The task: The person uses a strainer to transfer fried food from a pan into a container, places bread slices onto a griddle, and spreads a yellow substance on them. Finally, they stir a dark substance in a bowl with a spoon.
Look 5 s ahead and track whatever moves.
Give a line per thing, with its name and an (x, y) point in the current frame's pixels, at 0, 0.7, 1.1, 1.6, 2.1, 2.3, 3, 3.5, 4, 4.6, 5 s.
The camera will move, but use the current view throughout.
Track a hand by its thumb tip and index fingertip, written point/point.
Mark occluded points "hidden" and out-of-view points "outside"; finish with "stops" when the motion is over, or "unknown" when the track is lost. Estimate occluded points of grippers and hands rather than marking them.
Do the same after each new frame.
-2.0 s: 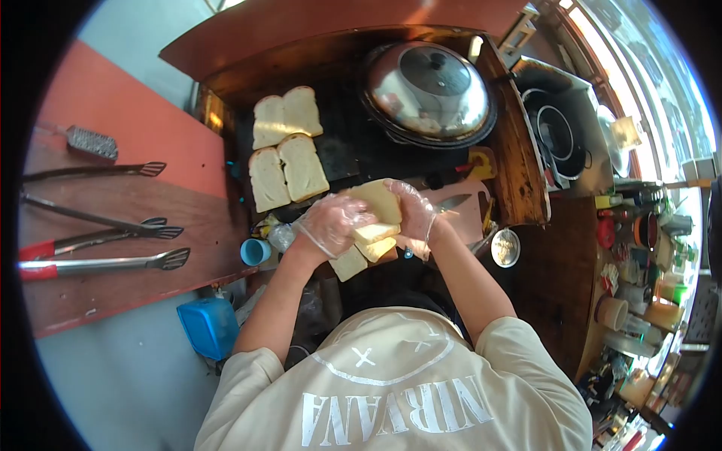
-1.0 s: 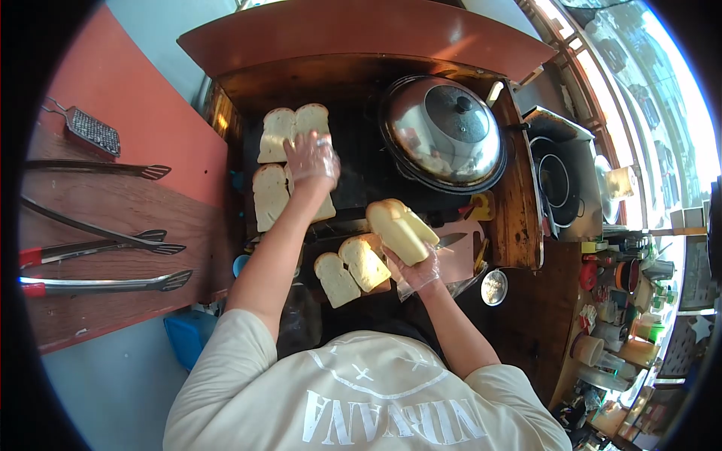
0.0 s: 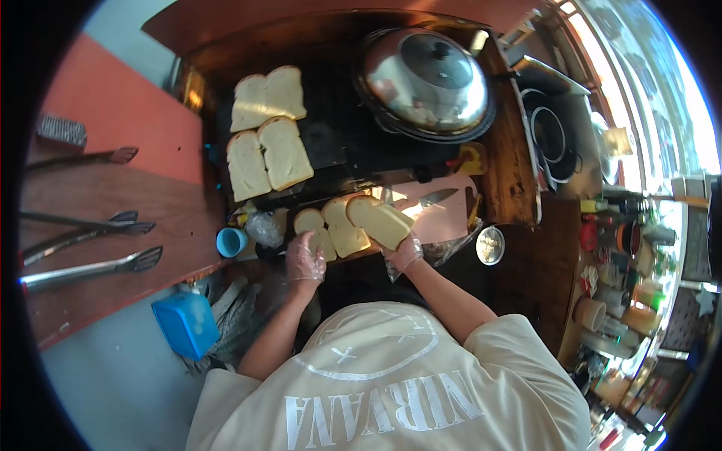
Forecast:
stack of white bread slices: (379, 221) (437, 220) stops
red spatula: hidden (471, 161) (474, 167) (468, 171) (457, 174) (410, 185) (254, 168) (255, 146) (270, 167) (244, 147) (269, 178)
tub of yellow margarine with a spoon: (473, 159) (473, 159) (473, 159) (473, 159) (473, 159) (473, 159) (473, 159) (473, 159) (473, 159) (472, 176) (446, 196)
left hand: (320, 247)/(312, 232) (467, 166)/(455, 158) (468, 178)/(462, 175) (461, 183)/(463, 186) (444, 197)/(444, 196) (394, 215)/(397, 214) (229, 199)/(236, 181) (228, 178)/(236, 161) (235, 187)/(246, 171) (229, 175)/(231, 166) (242, 194)/(246, 190)
right hand: (380, 238)/(383, 222) (463, 226)/(446, 232) (452, 253)/(447, 249) (474, 249)/(467, 255) (468, 253)/(460, 257) (449, 252)/(441, 256) (327, 187)/(334, 188) (460, 197)/(463, 196) (477, 169)/(475, 171) (481, 188)/(475, 191) (457, 214)/(457, 217)

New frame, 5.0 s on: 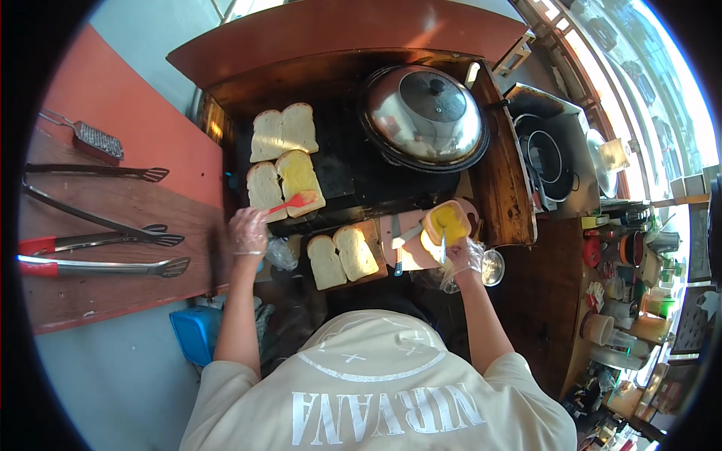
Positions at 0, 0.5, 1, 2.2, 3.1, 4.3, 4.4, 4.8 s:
red spatula: (285, 205) (366, 223) (343, 207) (281, 137) (275, 141) (410, 270) (413, 277) (388, 281)
tub of yellow margarine with a spoon: (447, 222) (375, 221) (351, 195) (396, 245) (388, 246) (405, 258) (403, 260) (397, 263)
left hand: (261, 219)/(265, 215) (335, 233)/(335, 232) (322, 222)/(326, 221) (258, 133)/(257, 137) (250, 137)/(253, 136) (392, 283)/(390, 282) (397, 290)/(395, 290) (378, 296)/(375, 293)
right hand: (458, 238)/(458, 241) (394, 233)/(396, 233) (367, 207)/(374, 210) (415, 254)/(421, 253) (405, 256)/(411, 253) (421, 267)/(425, 266) (419, 270)/(423, 268) (412, 270)/(416, 267)

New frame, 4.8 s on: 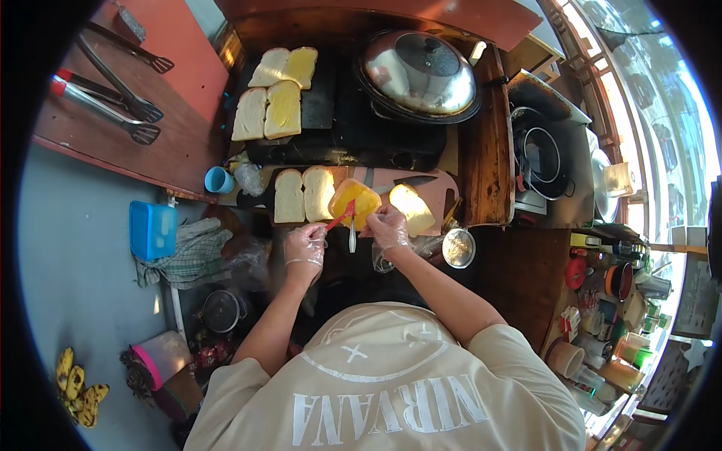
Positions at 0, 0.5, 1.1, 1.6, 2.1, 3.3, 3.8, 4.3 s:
red spatula: (340, 218) (300, 193) (299, 191) (306, 209) (289, 211) (345, 231) (329, 217) (292, 210)
tub of yellow margarine with a spoon: (354, 203) (347, 198) (352, 219) (359, 228) (366, 238) (365, 231) (353, 212) (423, 192)
left hand: (324, 230)/(323, 228) (283, 207)/(284, 205) (275, 206)/(285, 198) (280, 211)/(290, 204) (270, 219)/(279, 213) (319, 243)/(324, 238) (302, 230)/(306, 229) (283, 233)/(282, 227)
right hand: (367, 214)/(373, 213) (363, 211)/(367, 212) (372, 239)/(374, 238) (380, 246)/(381, 246) (383, 255)/(385, 254) (376, 243)/(380, 242) (364, 225)/(370, 225) (424, 217)/(424, 218)

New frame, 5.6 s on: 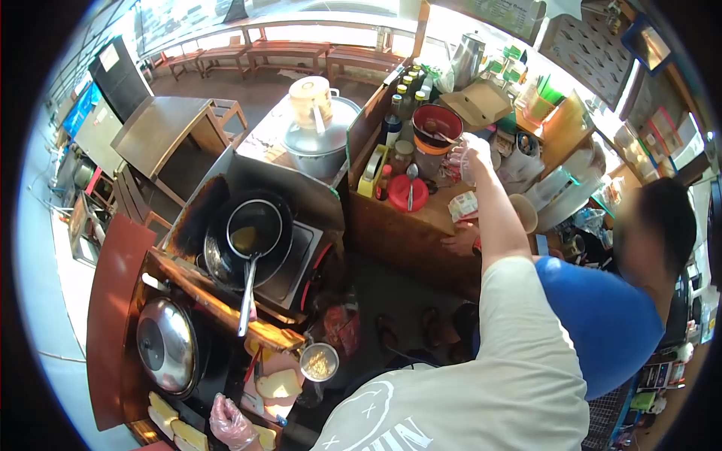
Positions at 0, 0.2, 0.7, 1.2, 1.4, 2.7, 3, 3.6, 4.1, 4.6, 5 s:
red bowl with a ladle: (437, 125) (434, 123) (411, 116) (330, 450) outside hidden hidden hidden hidden hidden hidden
left hand: (228, 402)/(222, 397) (252, 382)/(245, 376) (274, 450)/(259, 447) unknown
right hand: (464, 136)/(460, 142) (453, 141)/(453, 139) (455, 119)/(464, 119) unknown

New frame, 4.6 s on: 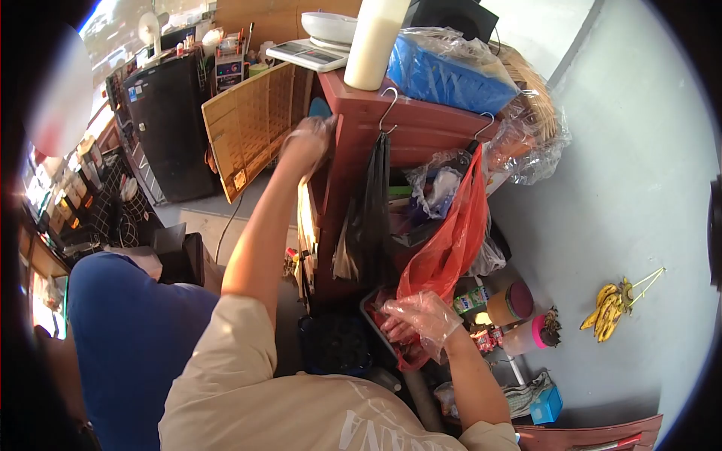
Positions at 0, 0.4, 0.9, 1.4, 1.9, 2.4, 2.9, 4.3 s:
wooden cabinet door: (255, 124) (275, 124) hidden hidden hidden hidden hidden hidden
left hand: (324, 123)/(321, 124) (264, 176)/(261, 163) unknown
right hand: (389, 304)/(385, 316) (420, 352)/(408, 356) unknown

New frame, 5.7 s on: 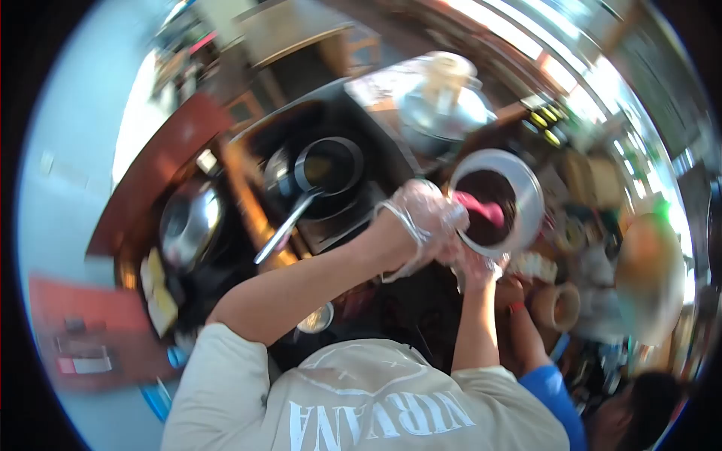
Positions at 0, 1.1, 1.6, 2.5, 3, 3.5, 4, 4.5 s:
orange lid: hidden hidden (243, 339) (349, 345) (447, 320) (450, 326) (432, 321) (466, 335)
clear tub of chocolate sprinkles: (493, 204) (201, 339) (211, 338) (311, 352) (413, 325) (417, 323) (391, 315) (444, 333)
pink plastic spoon: (481, 209) (153, 356) (184, 349) (304, 352) (413, 326) (445, 330) (448, 329) (437, 329)
left hand: (459, 234)/(449, 236) (147, 354)/(144, 346) (174, 356)/(171, 352) (289, 350)/(284, 344) (404, 325)/(404, 319) (441, 327)/(439, 320) (444, 325)/(442, 321) (433, 327)/(432, 322)
right hand: (507, 223)/(491, 198) (203, 319)/(190, 322) (232, 314)/(211, 319) (358, 341)/(327, 326) (458, 325)/(436, 303) (487, 310)/(463, 298) (507, 294)/(488, 285) (478, 343)/(462, 317)

